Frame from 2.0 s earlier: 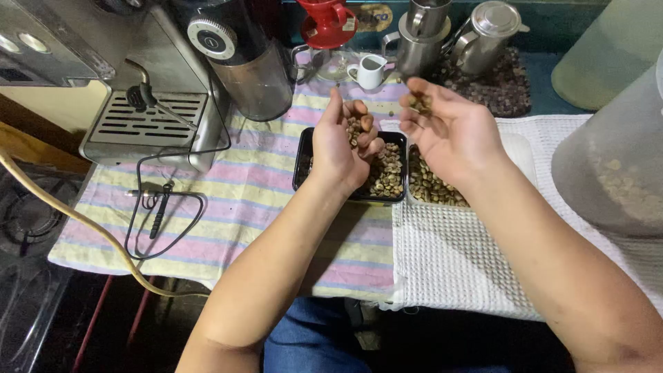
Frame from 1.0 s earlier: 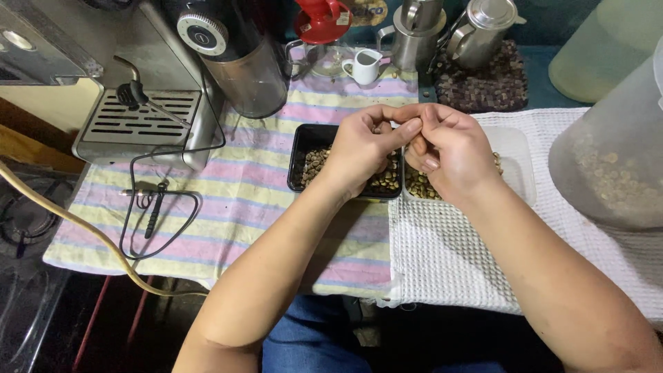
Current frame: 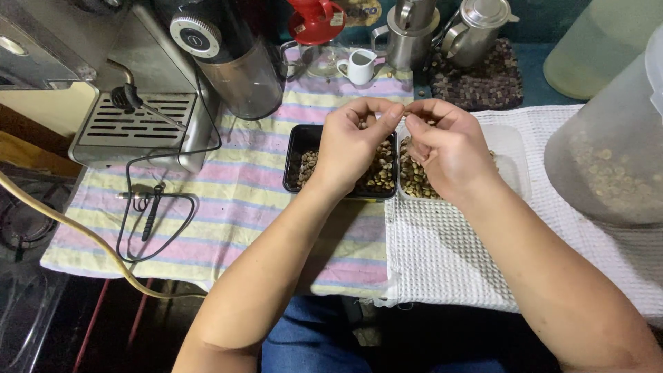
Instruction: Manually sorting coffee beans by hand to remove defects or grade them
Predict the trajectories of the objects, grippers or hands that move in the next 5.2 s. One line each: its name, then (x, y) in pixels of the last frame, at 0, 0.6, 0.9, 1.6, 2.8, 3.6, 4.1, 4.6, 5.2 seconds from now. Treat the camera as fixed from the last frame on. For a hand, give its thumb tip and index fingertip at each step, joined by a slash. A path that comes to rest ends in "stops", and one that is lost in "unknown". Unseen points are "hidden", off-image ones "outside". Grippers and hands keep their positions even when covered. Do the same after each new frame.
handful of green coffee beans: (364, 123) (368, 128) (365, 125) (369, 130) (369, 127) (355, 118) (374, 128) (377, 131) (366, 127)
left hand: (399, 109)/(397, 107) (407, 127)/(405, 109) (400, 119)/(400, 109) (401, 124)/(408, 117) (401, 123)/(404, 115) (389, 108)/(388, 95) (407, 126)/(404, 120) (411, 128)/(408, 127) (401, 123)/(400, 113)
right hand: (409, 119)/(406, 113) (414, 118)/(403, 111) (431, 104)/(412, 89) (413, 107)/(398, 101) (429, 92)/(417, 104) (393, 131)/(384, 121) (417, 106)/(408, 110) (421, 101)/(405, 116) (409, 114)/(404, 122)

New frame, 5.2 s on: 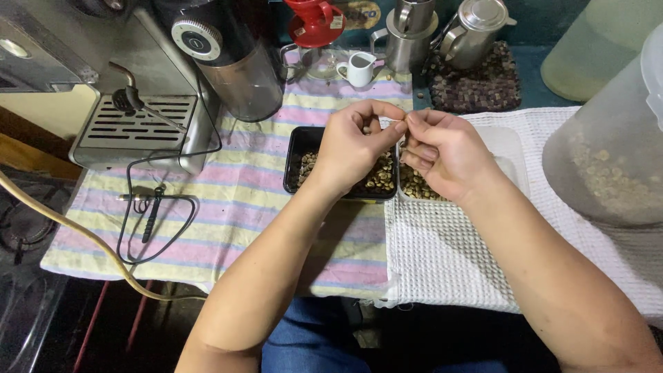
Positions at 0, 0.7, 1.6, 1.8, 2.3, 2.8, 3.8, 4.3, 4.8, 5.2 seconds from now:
left hand: (402, 125)/(400, 115) (374, 118)/(382, 108) (403, 130)/(401, 116) (399, 118)/(399, 120) (404, 124)/(399, 115) (402, 122)/(403, 119) (405, 122)/(405, 119) (403, 127)/(404, 113) (396, 124)/(393, 116) (397, 125)/(399, 116)
right hand: (409, 116)/(404, 124) (423, 109)/(413, 105) (411, 115)/(406, 120) (405, 117)/(403, 112) (422, 118)/(414, 113) (423, 125)/(415, 105) (422, 103)/(405, 108) (408, 119)/(403, 121) (415, 114)/(403, 109) (416, 111)/(409, 112)

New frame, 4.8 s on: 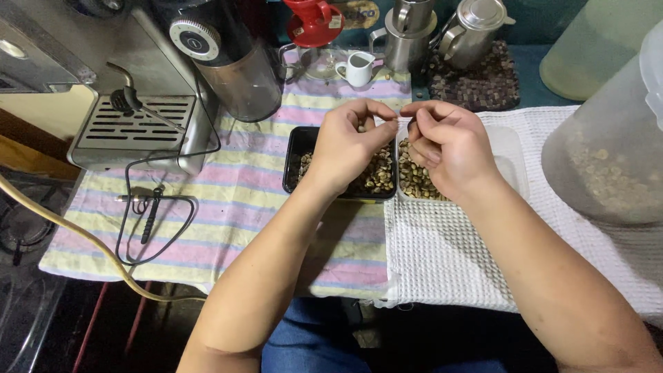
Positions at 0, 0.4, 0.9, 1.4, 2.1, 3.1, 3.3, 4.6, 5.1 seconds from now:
left hand: (396, 123)/(392, 116) (397, 125)/(398, 116) (401, 121)/(404, 122) (408, 130)/(405, 118) (404, 124)/(404, 122) (405, 126)/(415, 117) (403, 120)/(412, 111) (387, 124)/(393, 118) (398, 121)/(399, 125)
right hand: (415, 114)/(403, 109) (416, 111)/(409, 111) (412, 112)/(410, 111) (449, 111)/(432, 94) (433, 106)/(429, 91) (423, 102)/(414, 104) (429, 100)/(408, 111) (408, 117)/(409, 113) (405, 123)/(408, 112)

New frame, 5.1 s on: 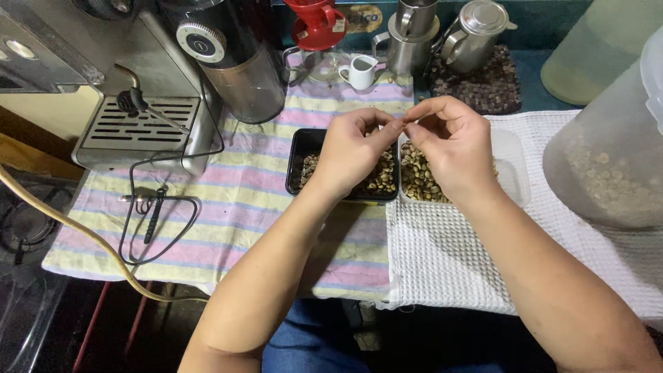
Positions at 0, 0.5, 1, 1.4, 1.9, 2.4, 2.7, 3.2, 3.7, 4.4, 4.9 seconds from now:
handful of green coffee beans: (371, 131) hidden hidden hidden hidden (349, 127) (353, 132) hidden hidden (377, 137) (375, 135)
left hand: (400, 124)/(401, 127) (384, 107)/(391, 114) (328, 96)/(365, 105) (328, 101)/(372, 110) (323, 107)/(363, 117) (331, 87)/(358, 108) (352, 84)/(368, 106) (418, 130)/(414, 133) (430, 125)/(425, 128) (409, 138)/(406, 126) (413, 125)/(413, 128)
right hand: (407, 125)/(410, 114) (424, 126)/(422, 104) (353, 157)/(335, 108) (355, 130)/(353, 132) (345, 119)/(347, 124) (416, 107)/(401, 95) (436, 110)/(424, 106) (431, 109)/(416, 122) (422, 112)/(403, 123) (416, 120)/(411, 131) (422, 120)/(412, 116)

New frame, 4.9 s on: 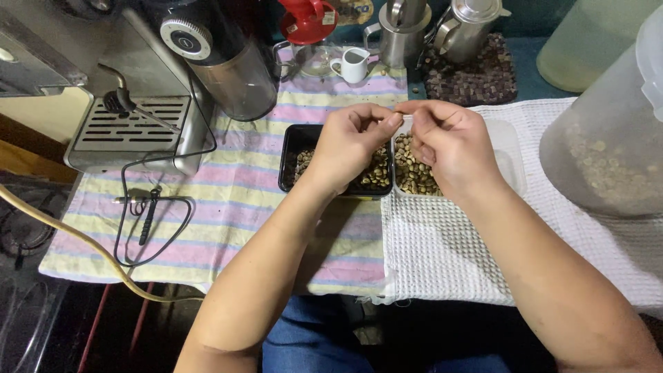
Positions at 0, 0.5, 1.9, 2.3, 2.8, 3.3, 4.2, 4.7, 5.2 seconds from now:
left hand: (402, 118)/(403, 121) (395, 125)/(395, 117) (399, 122)/(398, 116) (407, 125)/(408, 122) (377, 125)/(388, 103) (379, 116)/(386, 105) (402, 133)/(400, 119) (397, 124)/(395, 116) (399, 118)/(400, 119)
right hand: (411, 113)/(402, 108) (413, 115)/(400, 116) (421, 108)/(412, 105) (408, 117)/(394, 114) (396, 132)/(382, 125) (423, 101)/(414, 107) (404, 117)/(401, 118) (414, 111)/(407, 111) (405, 119)/(400, 110)

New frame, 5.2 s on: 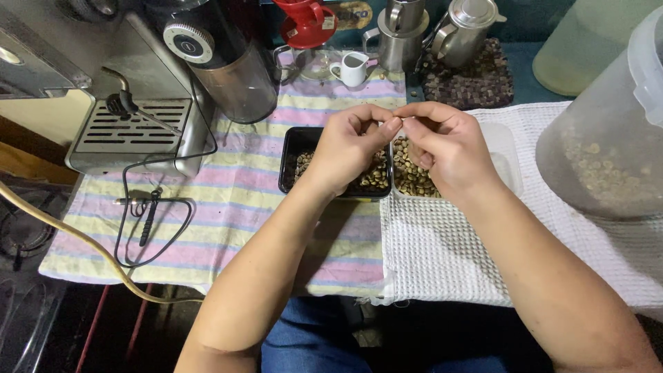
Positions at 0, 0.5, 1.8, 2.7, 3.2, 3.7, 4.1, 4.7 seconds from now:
left hand: (399, 122)/(399, 123) (378, 130)/(386, 117) (397, 124)/(398, 125) (399, 125)/(403, 126) (401, 128)/(395, 112) (398, 130)/(395, 119) (384, 110)/(384, 103) (391, 117)/(391, 114)
right hand: (404, 122)/(400, 114) (424, 115)/(413, 101) (400, 129)/(398, 119) (406, 117)/(395, 115) (408, 122)/(404, 120) (408, 122)/(402, 124) (389, 144)/(379, 122) (417, 108)/(417, 112)

